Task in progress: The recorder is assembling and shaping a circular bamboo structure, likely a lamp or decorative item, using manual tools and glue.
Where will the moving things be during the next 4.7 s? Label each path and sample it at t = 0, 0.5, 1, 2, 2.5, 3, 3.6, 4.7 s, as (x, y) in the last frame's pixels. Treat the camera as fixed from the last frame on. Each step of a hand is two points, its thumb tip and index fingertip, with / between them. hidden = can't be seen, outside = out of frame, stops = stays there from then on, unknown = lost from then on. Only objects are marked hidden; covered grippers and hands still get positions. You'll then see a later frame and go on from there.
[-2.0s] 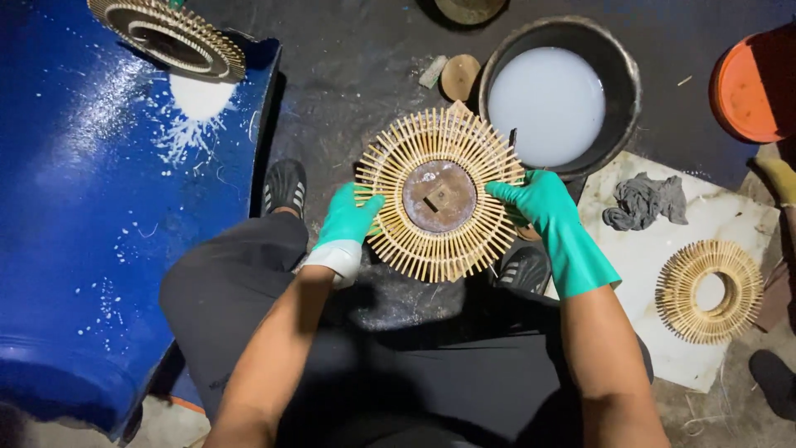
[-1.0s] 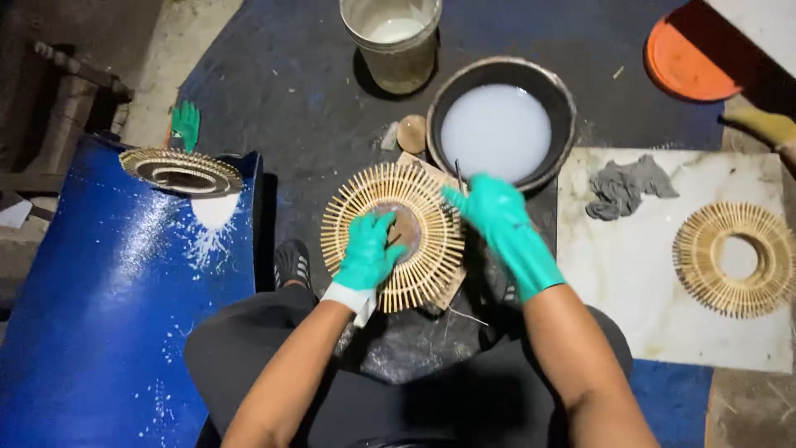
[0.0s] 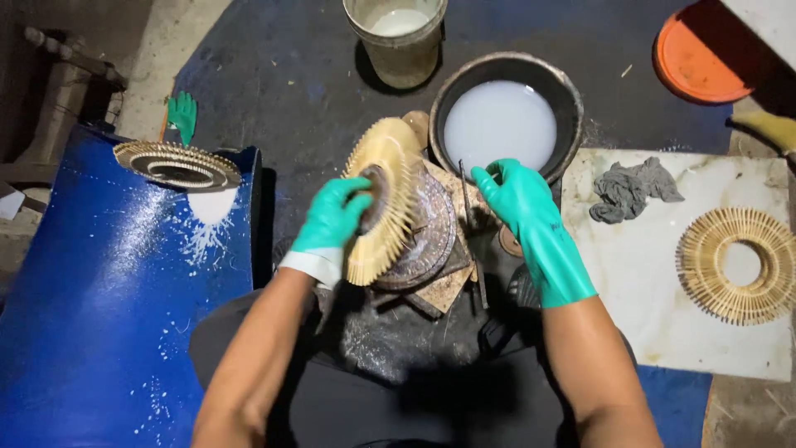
spoked bamboo ring with wooden center disc: (381, 202) (370, 222) (397, 235) (395, 242) (394, 250) (403, 261) (406, 253) (408, 247)
left hand: (369, 202)/(369, 190) (280, 194)/(318, 195) (332, 233)/(341, 241) (338, 229)/(330, 217) (341, 231)/(327, 224) (406, 206)/(395, 199) (395, 200)/(383, 194) (368, 228)/(352, 210)
right hand: (476, 174)/(491, 178) (452, 195)/(450, 205) (463, 195)/(464, 203) (461, 240)/(471, 260) (451, 218)/(471, 225) (424, 211)/(445, 216) (432, 209)/(455, 214) (465, 198)/(484, 203)

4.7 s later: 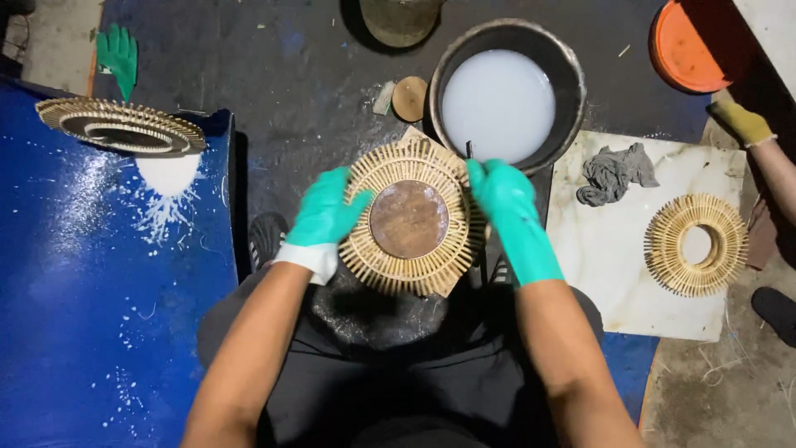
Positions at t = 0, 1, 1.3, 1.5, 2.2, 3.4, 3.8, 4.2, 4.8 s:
spoked bamboo ring with wooden center disc: (409, 218) (416, 202) (407, 218) (408, 226) (418, 213) (416, 216) (415, 209) (413, 213) (408, 208)
long dark flat metal bar: (474, 205) (474, 205) (474, 205) (474, 205) (474, 205) (474, 205) (474, 205) (474, 205) (482, 189)
left hand: (370, 198)/(349, 177) (356, 185)/(342, 163) (343, 227)/(326, 217) (380, 217)/(357, 174) (408, 215)/(387, 153) (405, 202)/(375, 155) (354, 188)/(340, 163) (348, 199)/(331, 190) (420, 240)/(404, 179)
right hand: (468, 167)/(483, 172) (477, 210)/(487, 213) (479, 198)/(483, 193) (470, 192)/(487, 191) (453, 156)/(465, 160) (460, 144)/(478, 155) (477, 182)/(484, 198) (486, 172)/(488, 178) (483, 218)/(493, 221)

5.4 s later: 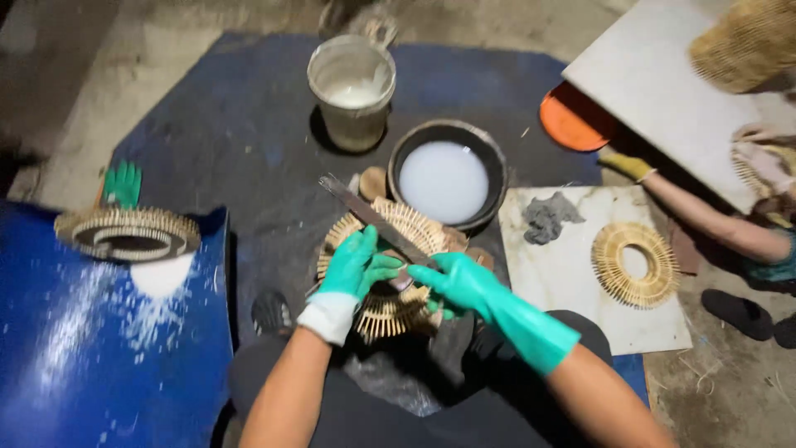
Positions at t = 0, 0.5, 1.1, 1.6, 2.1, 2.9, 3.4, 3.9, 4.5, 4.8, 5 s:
spoked bamboo ring with wooden center disc: (383, 268) (405, 325) (390, 257) (379, 250) (378, 264) (362, 257) (353, 253) (346, 251) (379, 286) stops
long dark flat metal bar: (379, 227) (372, 226) (364, 226) (354, 242) (329, 242) (472, 206) (420, 232) (424, 229) (543, 198) (532, 213) (525, 223)
short flat wooden stick tool: (388, 236) hidden hidden hidden (353, 247) (353, 236) (378, 244) (423, 210) (493, 157) (498, 164) (501, 167)
left hand: (369, 232)/(382, 236) (357, 221)/(366, 224) (354, 196)/(368, 206) (318, 214)/(338, 227) (341, 217)/(355, 227) (356, 225)/(358, 226) (374, 229)/(381, 230) (370, 236)/(377, 241) (557, 240)/(555, 242) (488, 240)/(485, 241) (421, 250)/(418, 250)
right hand: (414, 268)/(420, 276) (423, 266)/(432, 249) (458, 242)/(458, 227) (469, 250)/(465, 224) (458, 258)/(441, 232) (470, 232)/(476, 220) (407, 259)/(408, 267) (409, 243)/(411, 251) (502, 196)/(481, 204) (512, 214)/(496, 219) (519, 198)/(506, 203)

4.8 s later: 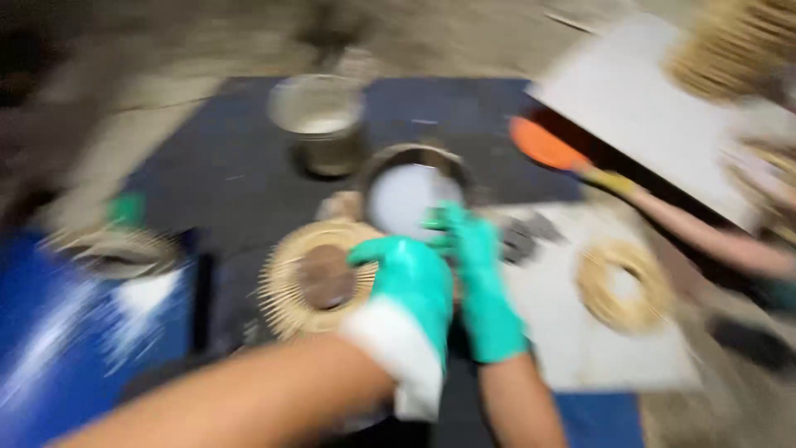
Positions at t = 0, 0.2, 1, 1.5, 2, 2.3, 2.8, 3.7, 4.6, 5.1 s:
spoked bamboo ring with wooden center disc: (321, 279) (321, 279) (321, 279) (326, 263) (349, 242) (351, 242) (348, 242) (350, 246) (346, 242) (347, 240)
long dark flat metal bar: (488, 207) (484, 214) (445, 237) (462, 229) (465, 242) (454, 245) (428, 344) (429, 389) (468, 250) (440, 344)
short flat wooden stick tool: (467, 156) (471, 161) (388, 228) (412, 232) (427, 254) (420, 258) (390, 309) (397, 320) (429, 258) (418, 291)
left hand: (455, 237)/(454, 238) (389, 244)/(387, 244) (359, 209)/(363, 207) (366, 253)/(349, 213) (364, 279)/(350, 227) stops
right hand: (478, 210)/(466, 215) (485, 193)/(476, 198) (414, 237)/(418, 242) (442, 237)/(448, 242) (450, 257)/(463, 260) (440, 259)/(457, 259) (417, 317)/(419, 302) (416, 326)/(433, 315) (454, 261)/(479, 228) (428, 295)/(451, 283)

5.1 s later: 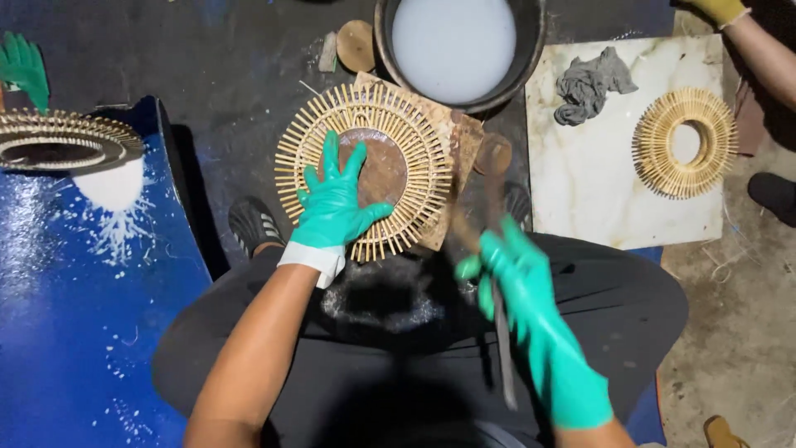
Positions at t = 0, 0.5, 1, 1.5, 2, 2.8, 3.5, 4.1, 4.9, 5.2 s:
long dark flat metal bar: (499, 292) (458, 317) (469, 301) (528, 156) (496, 179) (519, 167) (518, 150) (495, 155) (513, 145) (495, 154)
short flat wooden stick tool: (465, 230) (430, 255) (439, 243) (463, 178) (444, 178) (466, 180) (461, 171) (447, 177) (460, 166) (449, 173)
right hand: (484, 240)/(503, 213) (451, 272)/(457, 246) (462, 260)/(471, 232) (498, 186)/(539, 141) (479, 177)/(503, 137) (500, 180)/(523, 177) (498, 169)/(513, 175) (480, 173)/(495, 180) (495, 164)/(509, 170) (482, 172)/(498, 172)

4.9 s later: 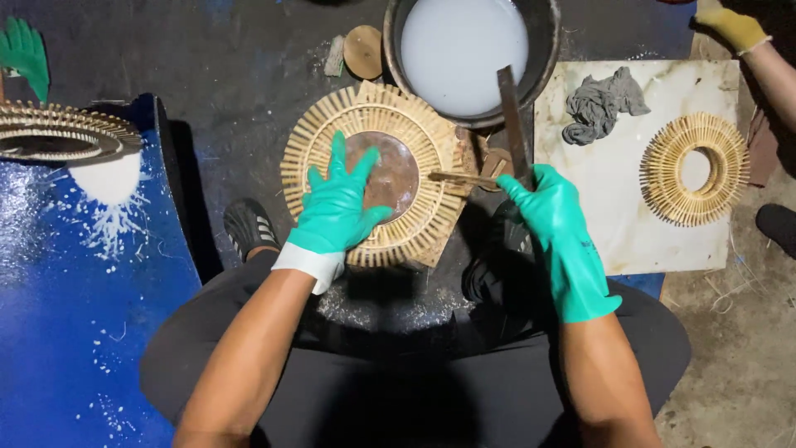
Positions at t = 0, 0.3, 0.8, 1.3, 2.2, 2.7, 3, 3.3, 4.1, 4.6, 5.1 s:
long dark flat metal bar: (521, 162) (502, 170) (508, 163) (499, 169) (500, 170) (503, 168) (511, 153) (501, 165) (548, 274) (548, 272) (540, 159)
short flat wooden stick tool: (466, 179) (455, 185) (457, 183) (452, 186) (453, 192) (457, 190) (457, 176) (453, 186) (416, 253) (422, 262) (465, 179)
right hand: (501, 181)/(516, 187) (488, 187)/(504, 187) (492, 182)/(507, 182) (484, 189)/(500, 190) (487, 189)/(506, 193) (489, 188)/(506, 189) (493, 179)/(516, 176) (487, 185)/(505, 183) (467, 248)/(453, 222) (465, 245)/(453, 227) (502, 180)/(527, 178)

